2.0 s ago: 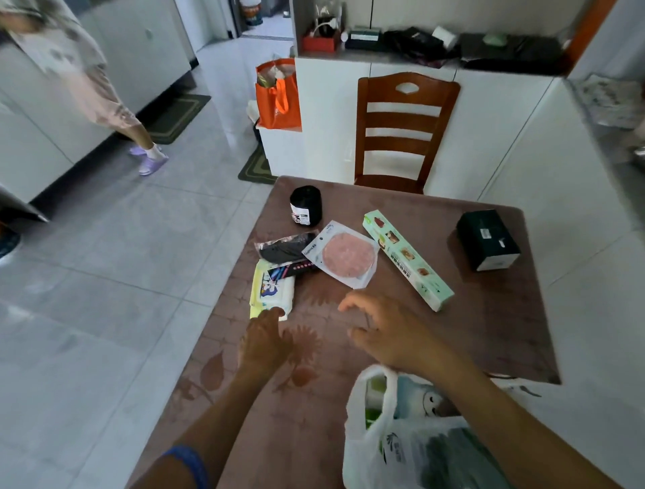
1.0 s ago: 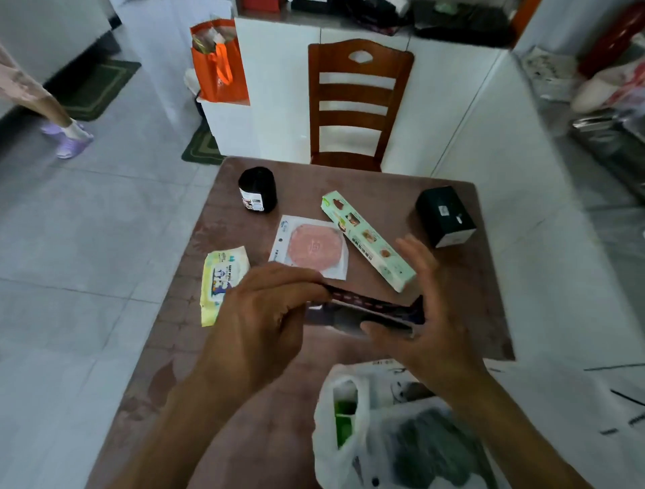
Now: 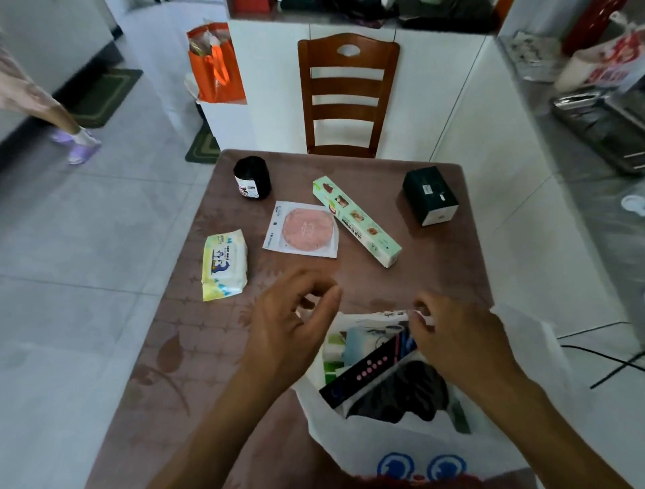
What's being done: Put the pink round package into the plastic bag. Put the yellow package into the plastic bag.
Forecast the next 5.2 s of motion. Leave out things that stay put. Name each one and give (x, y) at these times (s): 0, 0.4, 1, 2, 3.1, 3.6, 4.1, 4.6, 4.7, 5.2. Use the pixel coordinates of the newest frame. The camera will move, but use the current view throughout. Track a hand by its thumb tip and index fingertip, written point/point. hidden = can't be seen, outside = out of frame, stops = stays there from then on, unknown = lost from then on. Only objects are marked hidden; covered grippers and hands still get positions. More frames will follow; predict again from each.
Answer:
pink round item in white package: (304, 229) (304, 229) (302, 226) (439, 295) (373, 374) stops
yellow wipes package: (225, 265) (225, 265) (225, 265) (225, 265) (226, 258) (242, 263) (411, 273) (415, 380) (411, 406) (344, 392)
white printed plastic bag: (423, 403) (423, 403) (423, 403) (423, 403) (423, 403) (423, 403) (423, 403) (409, 396) (416, 398) (404, 404)
left hand: (332, 284)/(333, 291) (294, 312)/(280, 282) (293, 328)/(281, 278) (418, 280)/(413, 261) (247, 284)/(221, 268) (251, 272)/(235, 255) (364, 293)/(371, 260) (324, 342)/(325, 321) (321, 338)/(323, 323) (325, 346)/(325, 333)
right hand: (406, 305)/(412, 314) (340, 244)/(339, 244) (317, 239)/(319, 239) (472, 290)/(462, 272) (355, 292)/(353, 294) (351, 284)/(348, 286) (411, 271)/(407, 249) (398, 375)/(400, 352) (387, 393)/(388, 362) (378, 349)/(375, 342)

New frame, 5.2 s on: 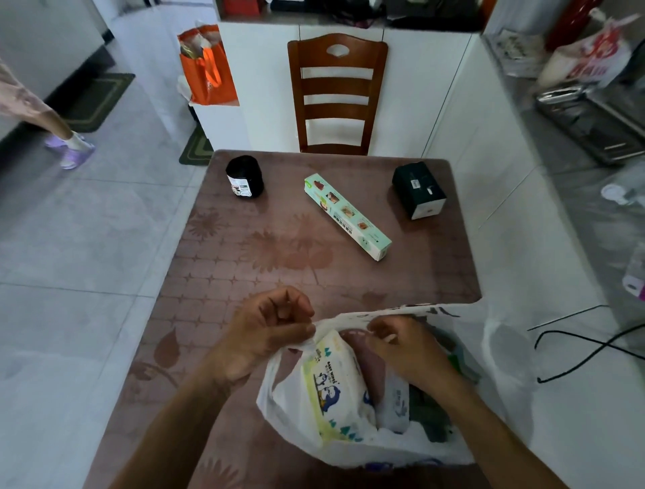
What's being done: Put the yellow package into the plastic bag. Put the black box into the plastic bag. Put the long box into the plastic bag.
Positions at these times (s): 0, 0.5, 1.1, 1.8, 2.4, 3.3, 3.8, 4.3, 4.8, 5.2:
dark green-black box: (419, 190) (419, 190) (412, 181) (392, 205) (417, 368) (376, 340) stops
long light green box: (348, 216) (348, 216) (348, 216) (348, 216) (348, 216) (348, 216) (348, 216) (348, 216) (330, 224) (353, 183)
white printed plastic bag: (393, 388) (383, 370) (383, 370) (383, 370) (395, 381) (396, 375) (370, 361) stops
left hand: (311, 329)/(311, 316) (311, 280)/(309, 258) (325, 295)/(321, 251) (334, 278)/(329, 263) (327, 330)/(341, 310) (318, 297)/(326, 297) (286, 261)/(292, 269) (299, 322)/(292, 272) (299, 328)/(294, 271) (315, 244)/(303, 221)
right hand: (364, 333)/(362, 327) (408, 193)/(401, 198) (399, 204)/(432, 177) (391, 214)/(423, 192) (419, 411)/(452, 358) (496, 325)/(477, 331) (440, 278)/(455, 249) (349, 247)/(350, 243) (328, 250)/(339, 249) (356, 254)/(360, 246)

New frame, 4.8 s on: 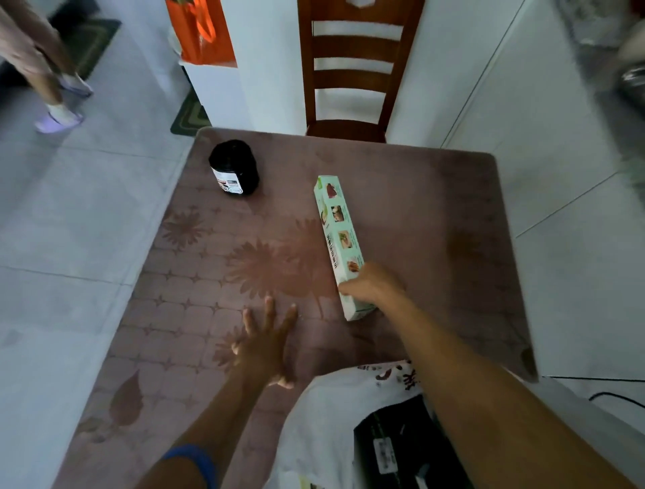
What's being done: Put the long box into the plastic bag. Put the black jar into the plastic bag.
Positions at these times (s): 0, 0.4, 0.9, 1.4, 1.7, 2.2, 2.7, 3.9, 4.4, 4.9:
long light green box: (343, 247) (390, 225) outside outside outside outside outside hidden hidden hidden
black jar with white label: (234, 167) (234, 167) (234, 167) (234, 167) (234, 167) (234, 167) (234, 167) (234, 167) (234, 167) (223, 184)
white printed plastic bag: (363, 434) (363, 434) (363, 434) (363, 434) (428, 460) (435, 474) (429, 462) (387, 402) stops
left hand: (297, 383)/(292, 303) (325, 318)/(308, 267) (536, 474)/(499, 301) outside outside outside outside (225, 316)/(210, 283) (230, 293)/(216, 268) (231, 292)/(213, 265)
right hand: (339, 285)/(352, 277) (392, 349)/(395, 324) outside outside outside outside outside (251, 296)/(253, 255) (235, 209)/(237, 169) (217, 195)/(228, 165)

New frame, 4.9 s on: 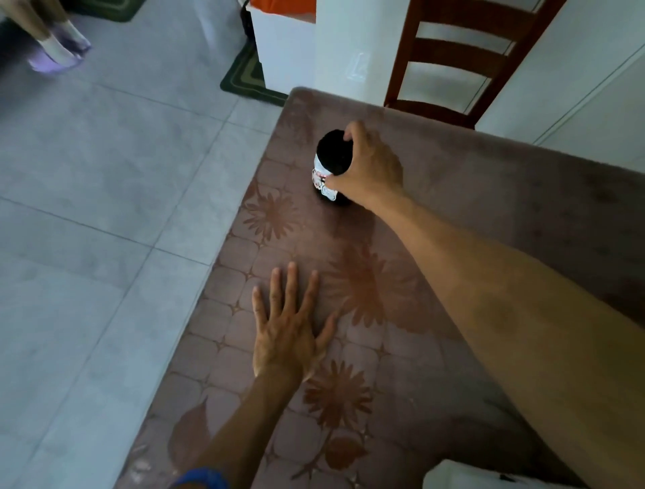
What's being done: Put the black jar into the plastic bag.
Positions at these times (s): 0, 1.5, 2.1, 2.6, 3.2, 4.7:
black jar with white label: (336, 166) outside hidden hidden hidden hidden
white printed plastic bag: (479, 477) outside outside outside (509, 448) (560, 368)
right hand: (328, 180)/(348, 141) outside unknown

